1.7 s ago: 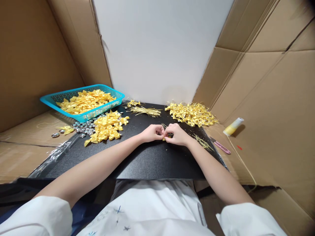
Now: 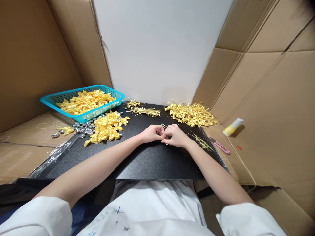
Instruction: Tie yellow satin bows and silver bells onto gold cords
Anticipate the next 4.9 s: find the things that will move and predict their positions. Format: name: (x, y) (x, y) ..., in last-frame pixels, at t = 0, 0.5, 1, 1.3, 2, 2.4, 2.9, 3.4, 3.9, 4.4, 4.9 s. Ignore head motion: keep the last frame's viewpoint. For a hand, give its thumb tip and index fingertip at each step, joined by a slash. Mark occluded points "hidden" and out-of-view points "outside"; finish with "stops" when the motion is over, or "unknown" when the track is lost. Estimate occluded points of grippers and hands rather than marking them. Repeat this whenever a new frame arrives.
yellow satin bow with silver bell: (165, 138) (168, 139) (166, 139) (166, 139) (167, 139) (167, 139) (168, 140) (169, 140) (170, 141) stops
left hand: (165, 139)/(162, 136) (164, 139)/(162, 136) (166, 137)/(162, 134) (165, 136)/(162, 134) (164, 137)/(161, 133) (163, 138)/(161, 134) (164, 140)/(161, 135) (167, 141)/(163, 136) (167, 141)/(166, 140) stops
right hand: (162, 142)/(164, 141) (167, 143)/(166, 142) (166, 135)/(167, 136) (166, 133)/(166, 135) (168, 128)/(169, 130) (170, 127)/(170, 129) stops

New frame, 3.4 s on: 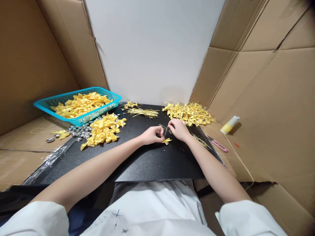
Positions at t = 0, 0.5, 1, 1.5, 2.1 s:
left hand: (165, 142)/(161, 136) (165, 141)/(164, 140) stops
right hand: (169, 125)/(169, 128) (168, 126)/(168, 128) (168, 126)/(168, 128) (169, 127)/(169, 128) (164, 138)/(167, 141)

